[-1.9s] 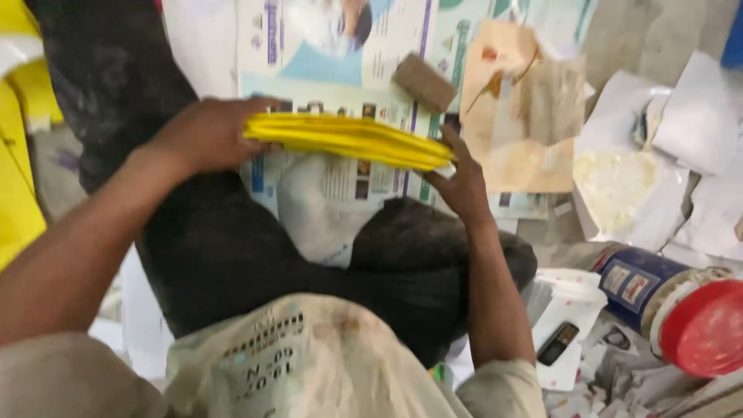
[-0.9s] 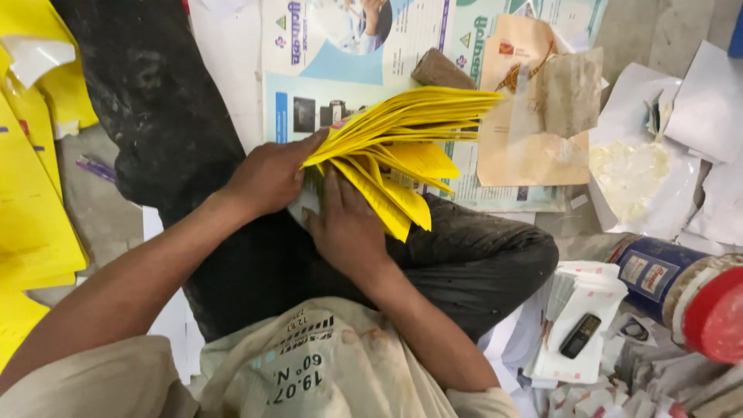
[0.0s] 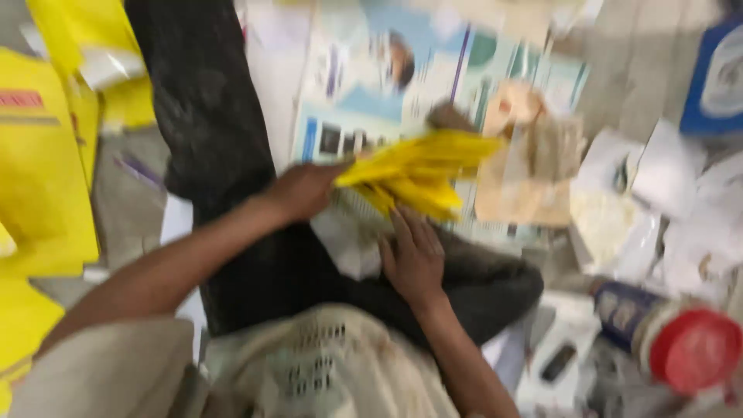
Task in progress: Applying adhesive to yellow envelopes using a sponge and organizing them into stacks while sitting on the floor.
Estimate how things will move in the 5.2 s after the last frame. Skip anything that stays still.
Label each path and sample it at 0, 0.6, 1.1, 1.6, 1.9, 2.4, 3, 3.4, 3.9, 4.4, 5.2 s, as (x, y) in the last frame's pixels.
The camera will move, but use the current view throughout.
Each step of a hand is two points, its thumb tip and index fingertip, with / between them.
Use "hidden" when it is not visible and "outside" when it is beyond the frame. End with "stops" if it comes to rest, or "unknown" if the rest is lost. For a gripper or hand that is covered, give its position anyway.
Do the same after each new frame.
stack of yellow envelopes: (406, 168) (403, 165) (405, 164) (403, 168) (405, 170) (404, 178) (402, 182) (401, 180) (399, 178) (394, 177) (379, 179)
left hand: (325, 184)/(349, 157) (317, 191)/(341, 161) (318, 192)/(343, 161) (317, 193)/(342, 166) (317, 195)/(343, 170) (316, 198)/(342, 178) (314, 204)/(343, 178) (313, 202)/(341, 176) (314, 200)/(342, 176) (372, 201)/(375, 160) (375, 172)/(385, 135)
right hand: (381, 236)/(395, 210) (354, 229)/(373, 197) (356, 214)/(360, 189) (360, 222)/(383, 192) (365, 224)/(378, 191) (363, 223)/(375, 196) (376, 220)/(383, 198) (374, 234)/(384, 206) (381, 221)/(395, 197) (385, 209)/(389, 191) (381, 217)/(382, 183)

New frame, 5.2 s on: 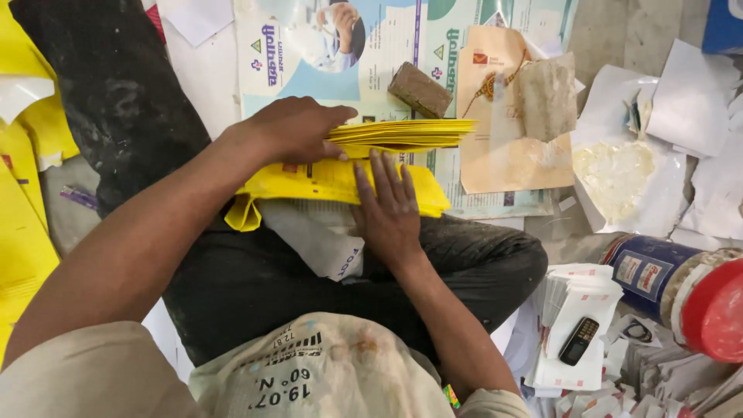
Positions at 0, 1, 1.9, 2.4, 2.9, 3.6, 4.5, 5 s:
stack of yellow envelopes: (348, 166) (350, 161) (344, 162) (343, 174) (342, 164) (332, 185) (341, 180) (344, 135)
left hand: (341, 159)/(351, 115) (331, 155)/(330, 149) (315, 112)/(316, 102) (305, 107)/(311, 98) (319, 146)/(317, 137) (302, 120)/(311, 103) (292, 91)/(297, 89) (357, 194)/(360, 134)
right hand: (356, 208)/(351, 171) (351, 181)/(344, 151) (362, 191)/(350, 166) (347, 203)/(345, 194) (358, 182)/(347, 144) (355, 223)/(343, 181) (351, 202)/(344, 178) (366, 193)/(378, 148)

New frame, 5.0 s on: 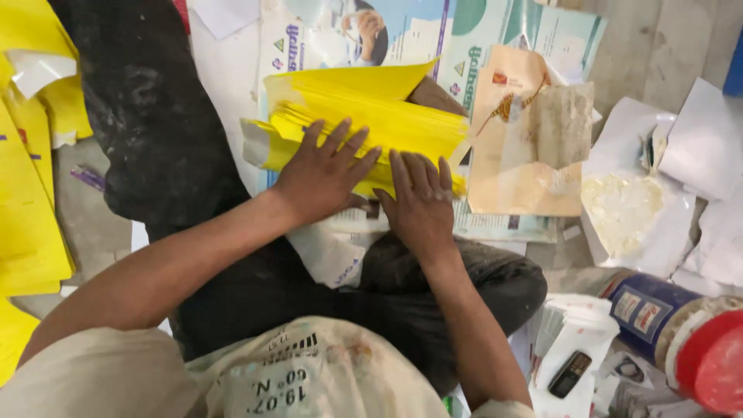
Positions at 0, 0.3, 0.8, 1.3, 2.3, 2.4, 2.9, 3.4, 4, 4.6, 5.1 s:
stack of yellow envelopes: (360, 142) (356, 155) (347, 169) (337, 163) (349, 173) (344, 161) (358, 170) (349, 189) (359, 164) (360, 164) (359, 172)
left hand: (368, 201)/(376, 142) (365, 72)/(343, 26) (343, 135)/(338, 116) (330, 174)/(349, 144) (343, 191)/(334, 128) (364, 227)/(377, 158) (355, 196)/(359, 150) (333, 154)/(351, 118) (363, 198)/(367, 142) (359, 187)/(344, 145) (357, 182)/(366, 137)
right hand: (377, 199)/(393, 156) (410, 185)/(444, 161) (426, 196)/(425, 183) (362, 216)/(391, 163) (436, 170)/(436, 163) (437, 174)/(437, 169) (355, 236)/(368, 213) (350, 232)/(349, 208) (388, 197)/(413, 170) (377, 216)/(393, 190) (370, 218)/(370, 192)

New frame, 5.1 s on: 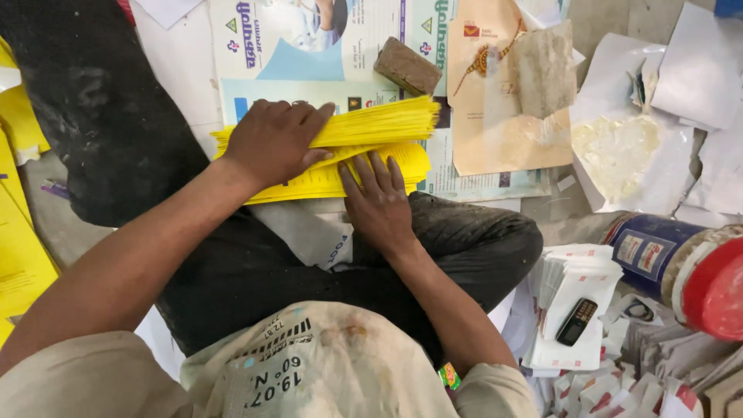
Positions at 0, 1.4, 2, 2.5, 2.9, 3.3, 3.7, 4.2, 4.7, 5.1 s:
stack of yellow envelopes: (329, 145) (322, 152) (316, 147) (320, 132) (337, 139) (339, 134) (332, 137) (337, 133) (298, 103) (354, 132)
left hand: (328, 155)/(330, 106) (311, 149)/(313, 130) (244, 164)/(257, 153) (260, 159)/(244, 103) (245, 168)/(283, 131) (244, 166)/(286, 130) (247, 166)/(282, 131) (245, 169)/(280, 124) (227, 132)/(230, 91) (305, 133)/(270, 59)
right hand: (348, 192)/(344, 165) (353, 160)/(354, 138) (389, 180)/(384, 163) (386, 154)/(410, 124) (459, 145)/(490, 127) (304, 209)/(303, 175) (301, 200)/(304, 167) (391, 170)/(405, 131) (348, 122)/(330, 96) (311, 126)/(314, 114)

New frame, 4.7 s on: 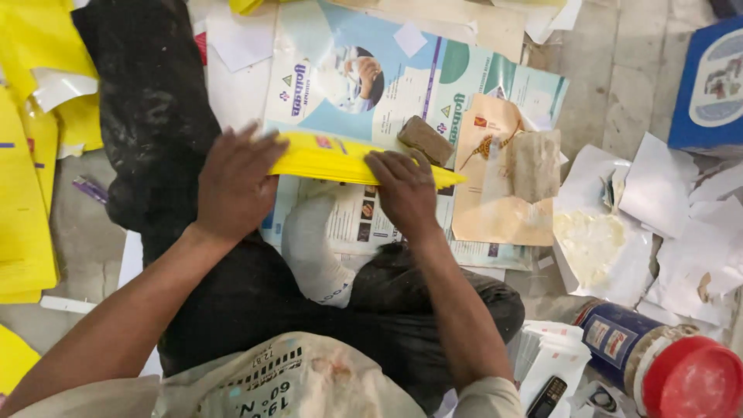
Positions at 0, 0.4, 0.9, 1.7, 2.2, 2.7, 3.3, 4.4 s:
stack of yellow envelopes: (342, 160) (388, 190) (378, 165) (368, 188) (341, 188) (346, 174) (357, 180) (337, 192)
left hand: (279, 175)/(293, 144) (352, 186)/(339, 127) (333, 189)/(312, 130) (334, 195)/(331, 168) (319, 197)/(331, 169) (280, 185)/(279, 153) (300, 184)/(312, 160) (348, 203)/(349, 182)
right hand: (378, 180)/(368, 158) (349, 179)/(351, 170) (338, 195)/(353, 170) (347, 202)/(349, 191) (375, 207)/(374, 193) (402, 206)/(420, 179) (404, 202)/(434, 174) (394, 212)/(431, 171)

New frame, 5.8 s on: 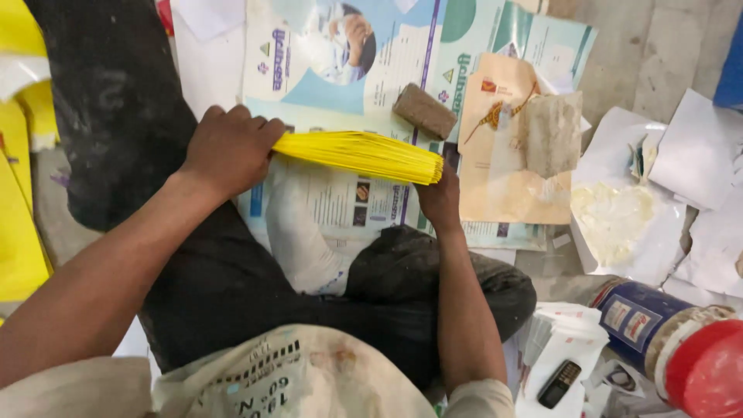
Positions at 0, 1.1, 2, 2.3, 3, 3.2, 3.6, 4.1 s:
stack of yellow envelopes: (342, 154) (321, 160) (319, 166) (319, 161) (305, 168) (294, 158) (287, 145) (305, 161)
left hand: (261, 149)/(269, 130) (318, 163)/(316, 133) (292, 187)/(294, 146) (302, 162)/(310, 124) (364, 166)/(377, 134) (371, 193)/(381, 154) (367, 182)/(374, 141) (365, 163)/(391, 106)
right hand: (411, 169)/(418, 154) (392, 164)/(399, 138) (385, 161)/(392, 144) (378, 160)/(392, 140) (374, 177)/(388, 143) (446, 119)/(432, 120) (367, 80)/(364, 61) (365, 158)/(379, 141)

